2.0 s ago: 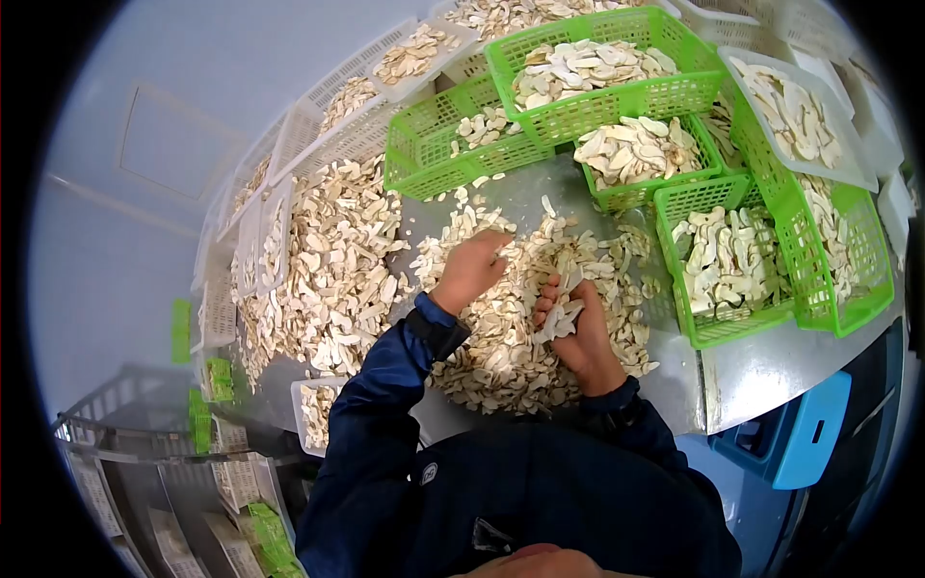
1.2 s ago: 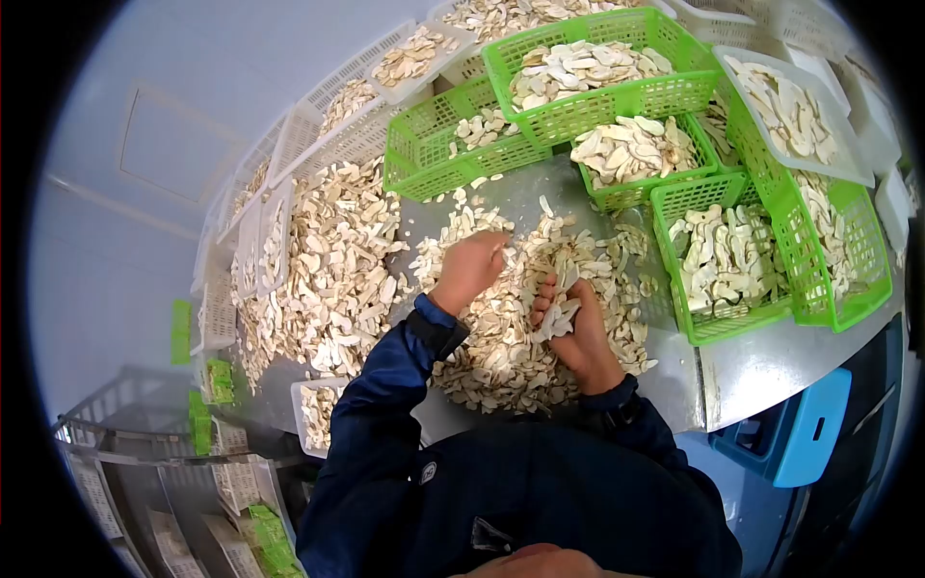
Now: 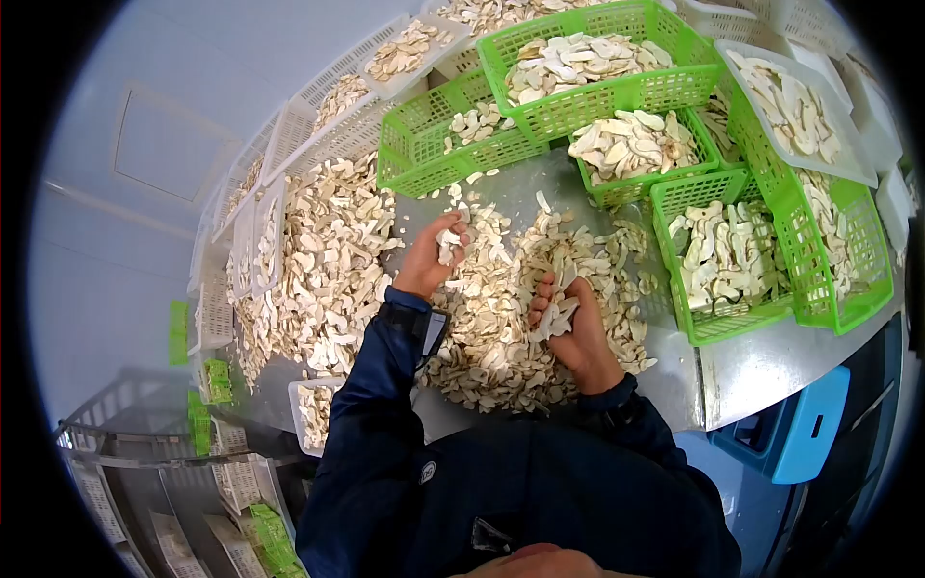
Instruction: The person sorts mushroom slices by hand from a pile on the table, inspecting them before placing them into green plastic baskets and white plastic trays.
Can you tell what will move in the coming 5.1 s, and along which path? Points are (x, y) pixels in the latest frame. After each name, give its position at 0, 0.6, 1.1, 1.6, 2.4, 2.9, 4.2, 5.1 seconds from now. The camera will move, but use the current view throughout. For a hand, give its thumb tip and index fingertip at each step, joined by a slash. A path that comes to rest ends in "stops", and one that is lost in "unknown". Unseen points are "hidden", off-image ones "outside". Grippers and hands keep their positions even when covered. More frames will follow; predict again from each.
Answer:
handful of mushroom slices: (556, 308) (557, 309) (555, 311) (554, 310) (524, 332) (492, 378) hidden hidden
small bunch of mushroom slices: (449, 243) (461, 247) (427, 252) (444, 275) (444, 298) hidden hidden hidden
left hand: (454, 219)/(457, 216) (470, 254)/(467, 240) (439, 263)/(440, 248) (457, 281)/(448, 265) (455, 301)/(457, 282) (502, 390)/(489, 364) (375, 444)/(373, 434) (362, 422)/(352, 412)
right hand: (565, 277)/(547, 278) (565, 277)/(546, 278) (563, 277)/(546, 281) (563, 278)/(545, 280) (537, 293)/(513, 300) (489, 356)/(477, 341) (362, 383)/(366, 382) (441, 329)/(441, 307)

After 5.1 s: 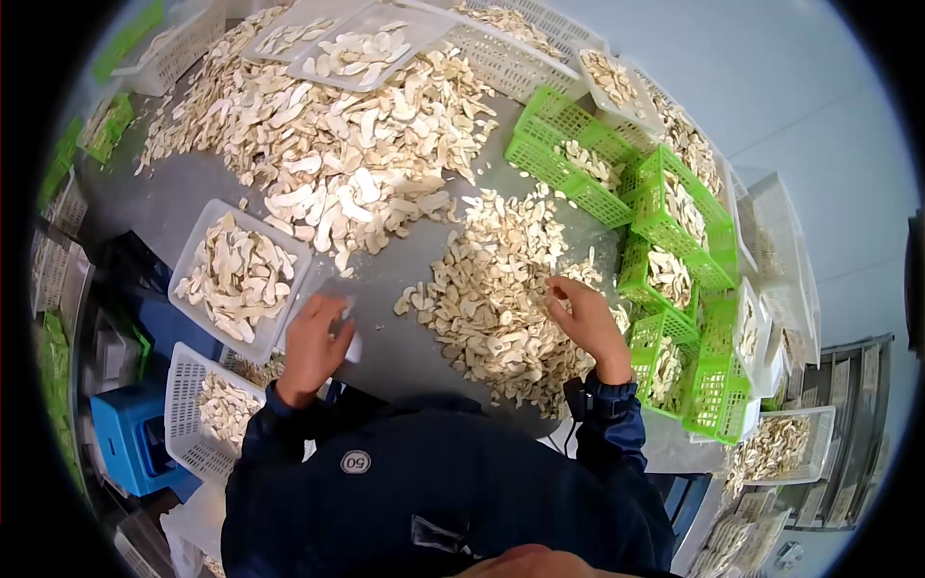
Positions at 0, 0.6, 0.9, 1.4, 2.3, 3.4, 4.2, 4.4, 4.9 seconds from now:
left hand: (352, 327)/(346, 308) (486, 312)/(481, 284) (483, 255)/(486, 253) (438, 207)/(449, 209) (474, 268)/(483, 268) (456, 245)/(468, 247) (444, 231)/(452, 232) (455, 241)/(462, 243) (454, 238)/(464, 238)
right hand: (550, 300)/(554, 282) (550, 277)/(546, 264) (523, 253)/(511, 244) (545, 241)/(543, 231) (516, 234)/(515, 225) (516, 224)/(511, 221) (501, 235)/(503, 229) (493, 254)/(491, 250) (487, 194)/(490, 186)

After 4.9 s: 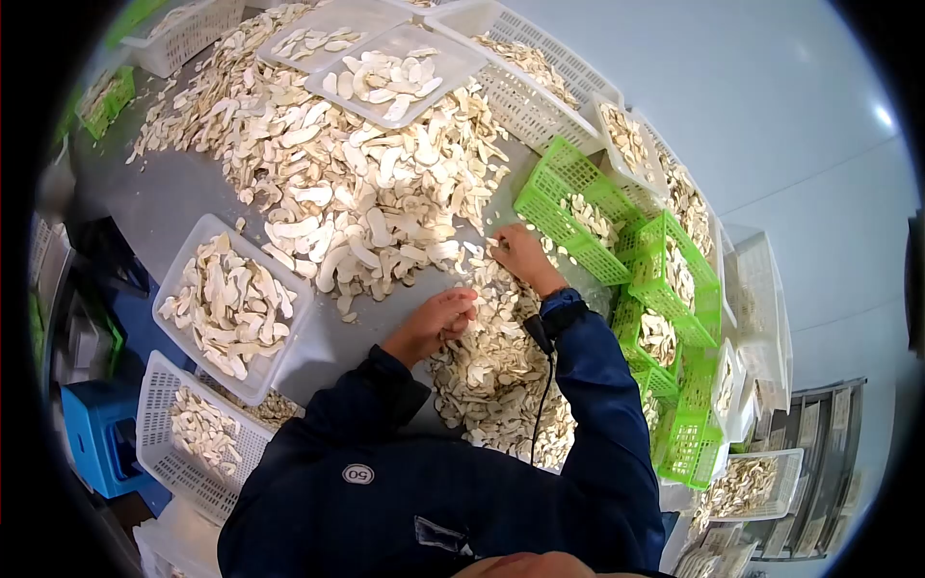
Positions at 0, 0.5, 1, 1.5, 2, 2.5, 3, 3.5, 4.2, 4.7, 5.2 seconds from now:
right hand: (496, 248)/(500, 239) (506, 262)/(507, 256) (520, 276)/(516, 275) (519, 285)/(520, 280) (510, 303)/(512, 295) (529, 278)/(535, 262) (524, 289)/(528, 278) (537, 277)/(536, 268) (520, 285)/(525, 281) (516, 289)/(514, 285) (499, 311)/(486, 299)

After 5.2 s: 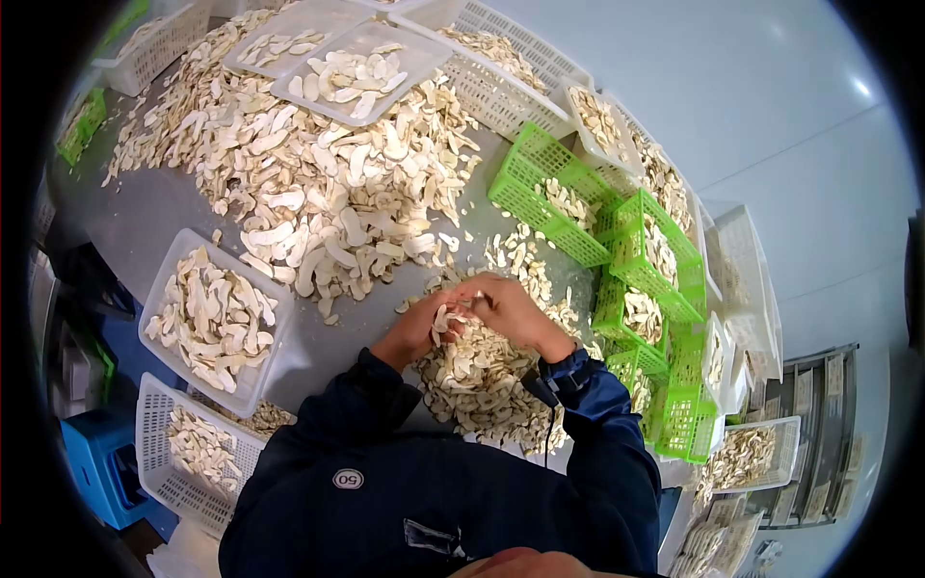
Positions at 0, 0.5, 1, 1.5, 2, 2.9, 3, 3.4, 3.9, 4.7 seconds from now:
pale mushroom slice: hidden hidden (495, 273) (450, 315) (449, 314) (438, 314) (440, 314) hidden hidden hidden
narrow mushroom slice: hidden hidden hidden hidden hidden hidden (534, 285) (508, 293) (461, 310) (461, 308)
left hand: (448, 291)/(464, 299) (453, 302)/(463, 297) (452, 292)/(464, 296) (449, 294)/(461, 302) (449, 294)/(461, 297) (448, 294)/(457, 298) (448, 294)/(458, 298) (464, 312)/(469, 310) stops
right hand: (479, 300)/(465, 290) (516, 259)/(525, 243) (505, 277)/(502, 271) (520, 241)/(520, 224) (514, 266)/(516, 258) (534, 294)/(541, 278) (533, 300)/(539, 280) (516, 307)/(513, 298) (471, 323)/(466, 307) (473, 335)/(484, 319)

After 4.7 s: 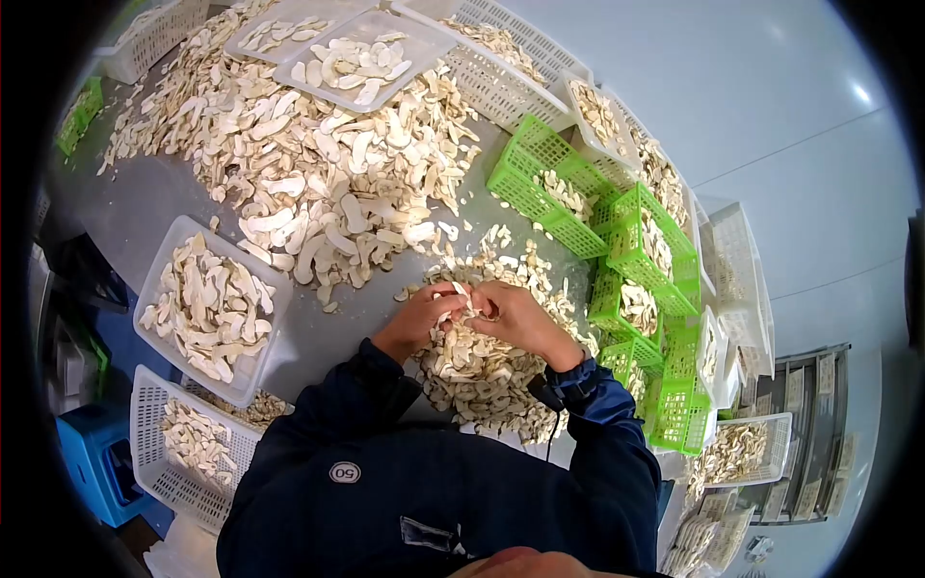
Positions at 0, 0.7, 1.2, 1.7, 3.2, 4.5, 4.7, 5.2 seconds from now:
right hand: (474, 323)/(485, 307) (471, 323)/(484, 308) (474, 324)/(481, 315) (534, 283)/(543, 269) (480, 306)/(478, 296) (522, 266)/(522, 259) (520, 274)/(519, 266) (534, 270)/(533, 263)

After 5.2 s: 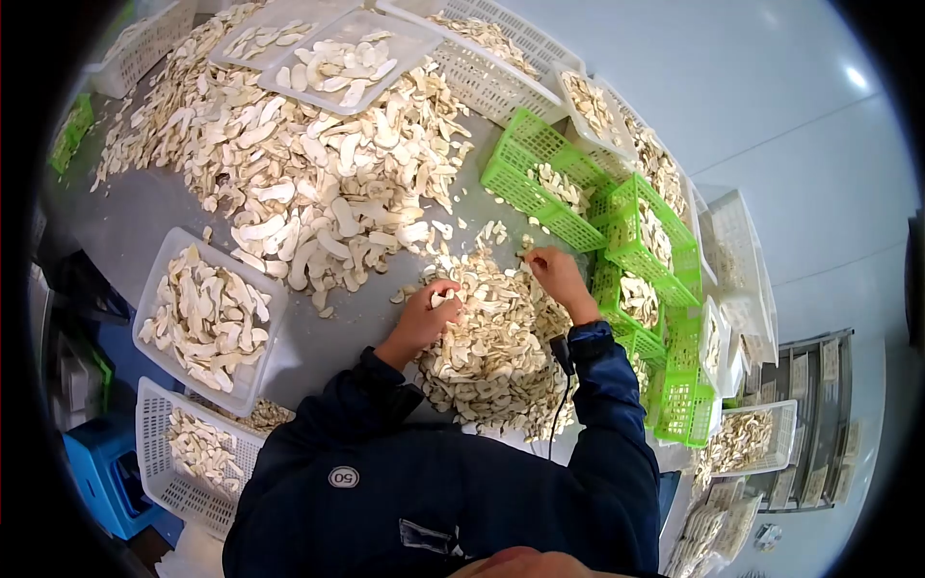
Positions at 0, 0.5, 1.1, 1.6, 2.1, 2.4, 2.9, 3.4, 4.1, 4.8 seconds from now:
right hand: (531, 266)/(530, 259) (539, 269)/(537, 260) (543, 285)/(543, 277) (560, 270)/(550, 268) (546, 274)/(540, 269) (518, 274)/(519, 263) (531, 265)/(540, 261) (552, 250)/(547, 253) (534, 273)/(535, 267) (544, 275)/(545, 288)

